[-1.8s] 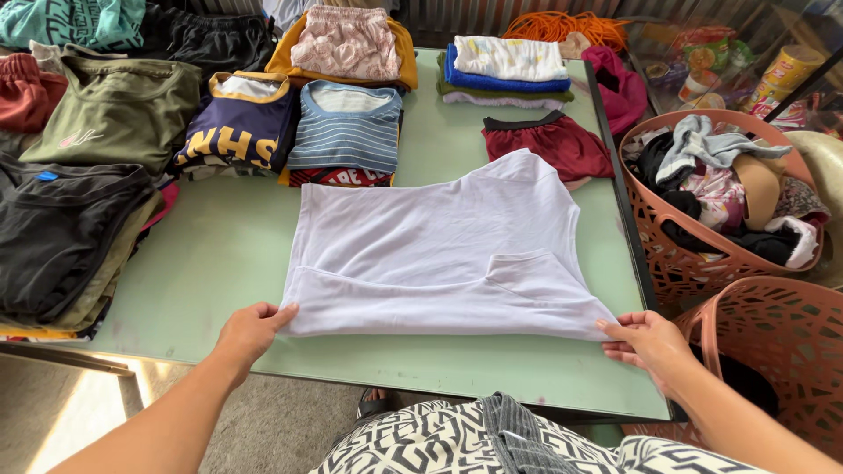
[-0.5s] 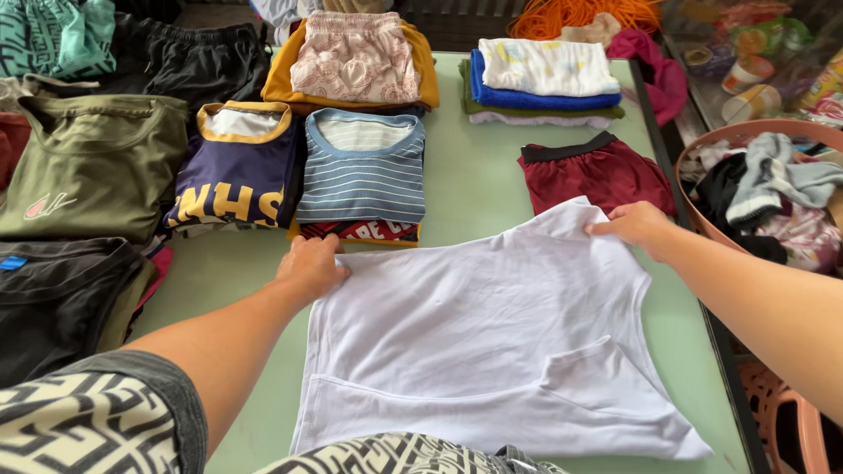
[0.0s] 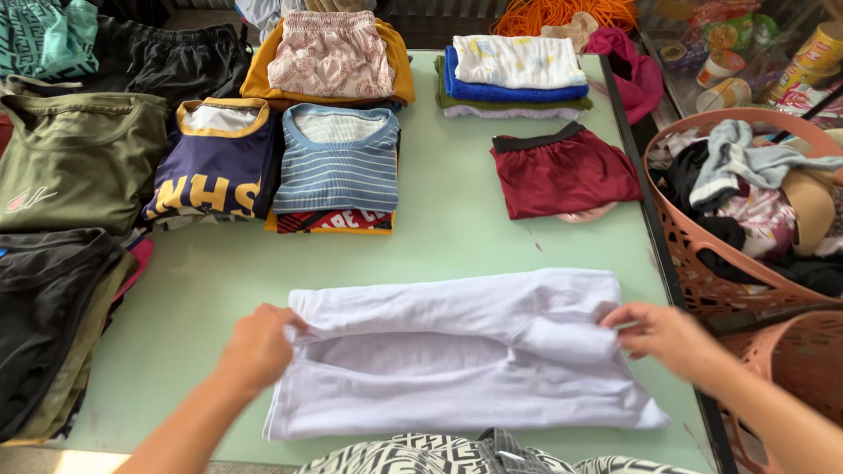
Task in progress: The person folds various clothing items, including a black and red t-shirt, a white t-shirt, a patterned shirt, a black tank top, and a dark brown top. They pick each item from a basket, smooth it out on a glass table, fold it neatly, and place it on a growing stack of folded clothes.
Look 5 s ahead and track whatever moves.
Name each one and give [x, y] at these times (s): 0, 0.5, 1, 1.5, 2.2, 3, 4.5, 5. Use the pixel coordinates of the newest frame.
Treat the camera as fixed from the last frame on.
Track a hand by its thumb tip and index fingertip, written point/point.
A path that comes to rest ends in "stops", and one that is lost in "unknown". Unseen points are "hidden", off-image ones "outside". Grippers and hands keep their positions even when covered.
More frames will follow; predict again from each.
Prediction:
white t-shirt: [454, 355] [431, 344] [446, 351] [444, 352] [451, 352] [449, 348] [468, 357] [447, 364]
left hand: [285, 332]/[300, 321] [529, 352]/[538, 339] [571, 347]/[574, 345] [587, 376]/[593, 369] [551, 372]/[592, 360] [548, 300]/[569, 252] [471, 325]/[473, 300] [313, 336]/[262, 336]
right hand: [623, 342]/[609, 326] [568, 363]/[577, 344] [599, 327]/[594, 337] [583, 324]/[582, 335] [606, 271]/[624, 284] [617, 243]/[601, 256] [598, 284]/[604, 252] [535, 358]/[540, 305]

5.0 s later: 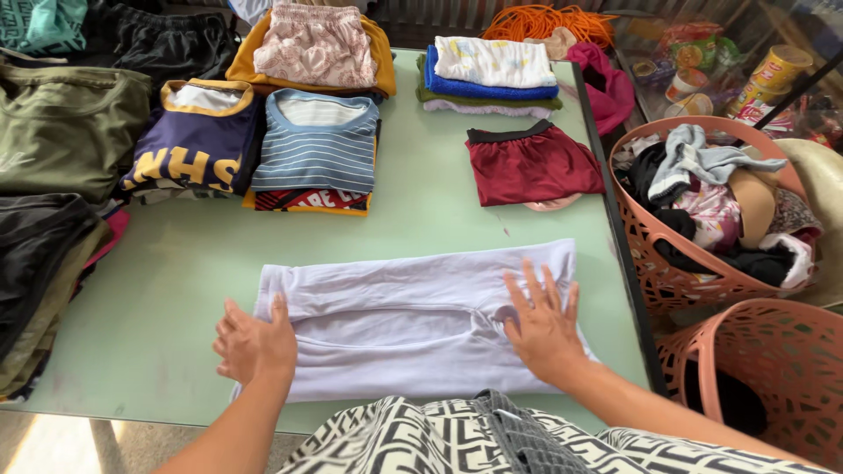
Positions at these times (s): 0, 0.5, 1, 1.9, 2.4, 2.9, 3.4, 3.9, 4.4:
white t-shirt: [415, 327] [388, 327] [442, 304] [454, 326] [472, 288] [408, 344] [111, 351] outside outside
left hand: [288, 299]/[238, 299] [274, 291]/[245, 284] [499, 324]/[492, 274] [394, 283]/[374, 288] [558, 380]/[570, 336] [407, 300]/[373, 257] [31, 315]/[90, 330] outside outside
right hand: [500, 324]/[505, 275] [408, 372]/[414, 318] [517, 263]/[493, 274] [497, 297]/[507, 283] [499, 255]/[452, 262] [434, 261]/[389, 265] [212, 271]/[184, 272] [102, 227]/[110, 236] [36, 186]/[50, 181]

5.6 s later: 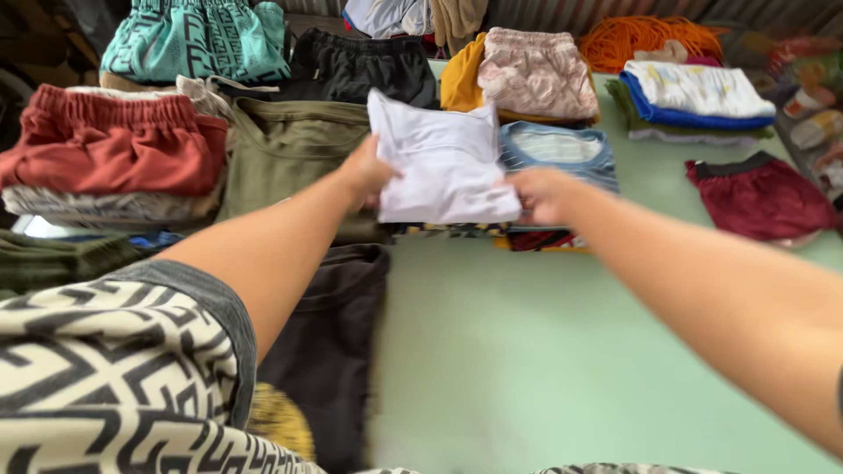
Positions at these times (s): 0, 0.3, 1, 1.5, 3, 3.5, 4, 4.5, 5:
white t-shirt: [441, 165] [449, 167] [614, 160] stops
pink whale print shirt: hidden hidden hidden outside outside [754, 293] [784, 315] [712, 307] [698, 325]
left hand: [403, 175]/[381, 134] [384, 193]/[377, 160] [618, 252]/[640, 214] outside outside [788, 172]/[784, 165] [789, 228]/[768, 241] [750, 297]/[741, 274] [723, 294]/[721, 297]
right hand: [493, 183]/[490, 183] [484, 198]/[493, 178] [746, 288]/[736, 282] outside outside [815, 244]/[785, 263] outside outside/[816, 256] outside/[818, 289]

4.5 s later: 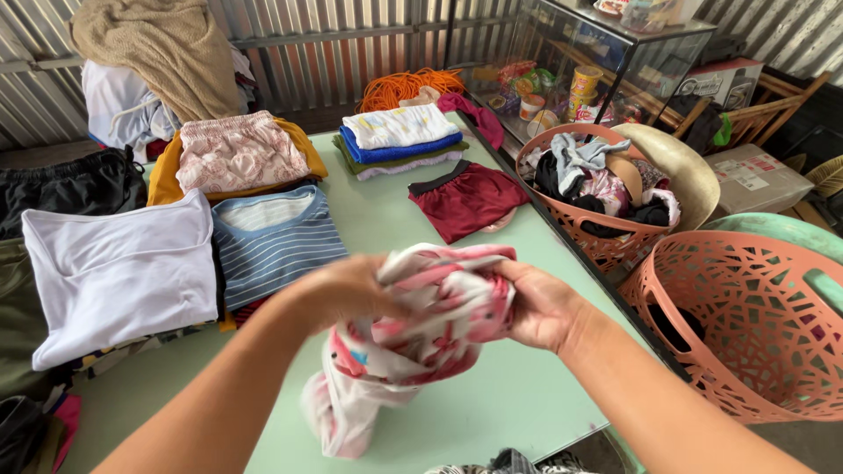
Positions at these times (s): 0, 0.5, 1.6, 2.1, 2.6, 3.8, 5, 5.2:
pink whale print shirt: [415, 329] [423, 345] [445, 342] [474, 307] [443, 358] [449, 337] [455, 182] [466, 146]
left hand: [410, 319]/[417, 297] [389, 325]/[405, 322] [447, 358]/[412, 353] [375, 210]/[384, 227] [359, 318]/[374, 326] [397, 400]/[387, 401] [311, 60]/[310, 53] [287, 33]/[293, 36]
right hand: [480, 256]/[456, 265] [522, 276]/[498, 279] [544, 304]/[521, 299] [519, 160]/[521, 129] [521, 423]/[490, 401] [581, 366]/[601, 370] [636, 78]/[630, 71] [685, 40]/[675, 38]

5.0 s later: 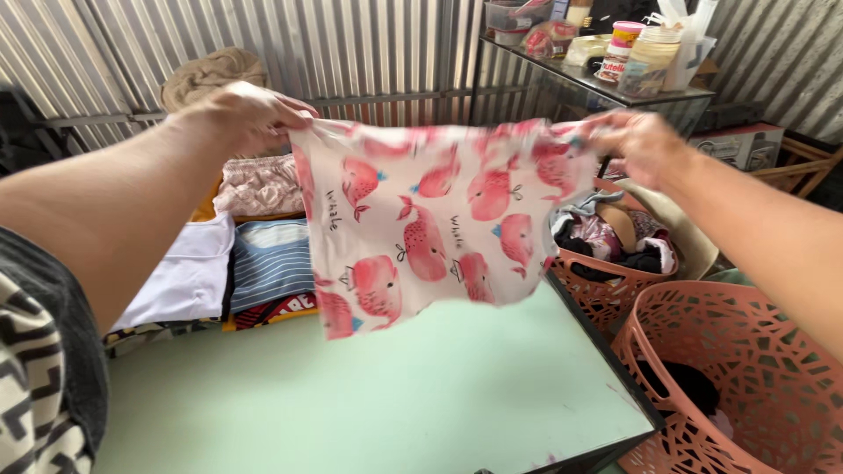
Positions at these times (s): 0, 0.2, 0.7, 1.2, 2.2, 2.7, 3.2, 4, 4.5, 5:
pink whale print shirt: [428, 217] [432, 185] [428, 346] [423, 389] [411, 379] [405, 203] [398, 383] [402, 406] [402, 406] [395, 406]
left hand: [305, 110]/[306, 105] [283, 90]/[289, 92] [254, 452]/[263, 419] [244, 432]/[255, 437] [249, 342]/[262, 349] [217, 189]/[210, 182] [234, 453]/[233, 440] [227, 440]/[220, 425] [276, 364]/[270, 358] [256, 364]/[254, 358]
right hand: [590, 135]/[586, 129] [622, 104]/[615, 102] [604, 430]/[593, 415] [597, 388]/[580, 378] [597, 340]/[596, 341] [590, 160]/[605, 152] [566, 415]/[575, 405] [551, 370]/[555, 364] [470, 325]/[469, 308] [473, 304]/[481, 298]

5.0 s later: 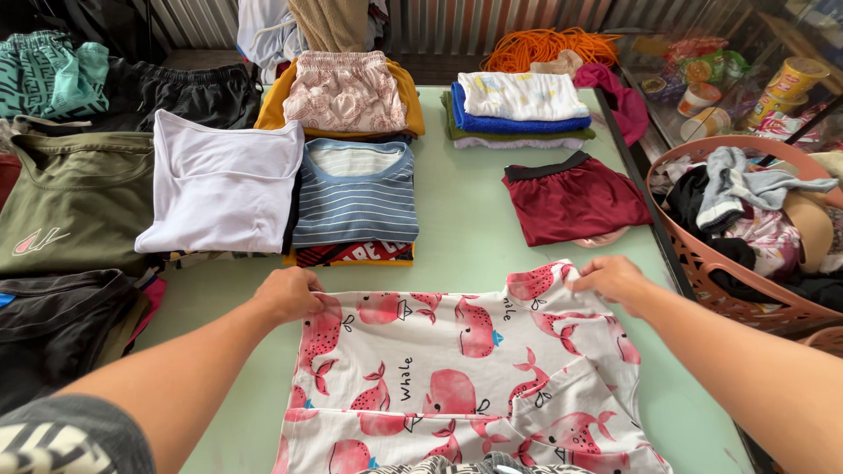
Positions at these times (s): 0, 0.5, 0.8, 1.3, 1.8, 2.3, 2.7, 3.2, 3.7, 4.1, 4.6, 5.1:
pink whale print shirt: [454, 375] [464, 409] [454, 406] [416, 406] [475, 405] [499, 407] [526, 372] [408, 372] [238, 163] [248, 183] [243, 179] hidden
left hand: [321, 306]/[319, 296] [280, 379]/[293, 361] [329, 374]/[303, 376] [283, 361]/[256, 349] [524, 430]/[520, 387] [448, 385]/[433, 384] [534, 431]/[551, 397] [310, 390]/[239, 353] [170, 182]/[184, 172] [210, 224]/[210, 225] [288, 225]/[270, 183] outside
right hand: [570, 289]/[580, 282] [653, 402]/[648, 384] [556, 391]/[576, 353] [492, 450]/[502, 384] [536, 383]/[529, 379] [546, 390]/[566, 373] [495, 353]/[474, 357] [418, 328]/[389, 334] [278, 129]/[258, 139] [301, 198]/[308, 191] [400, 254]/[402, 254] outside

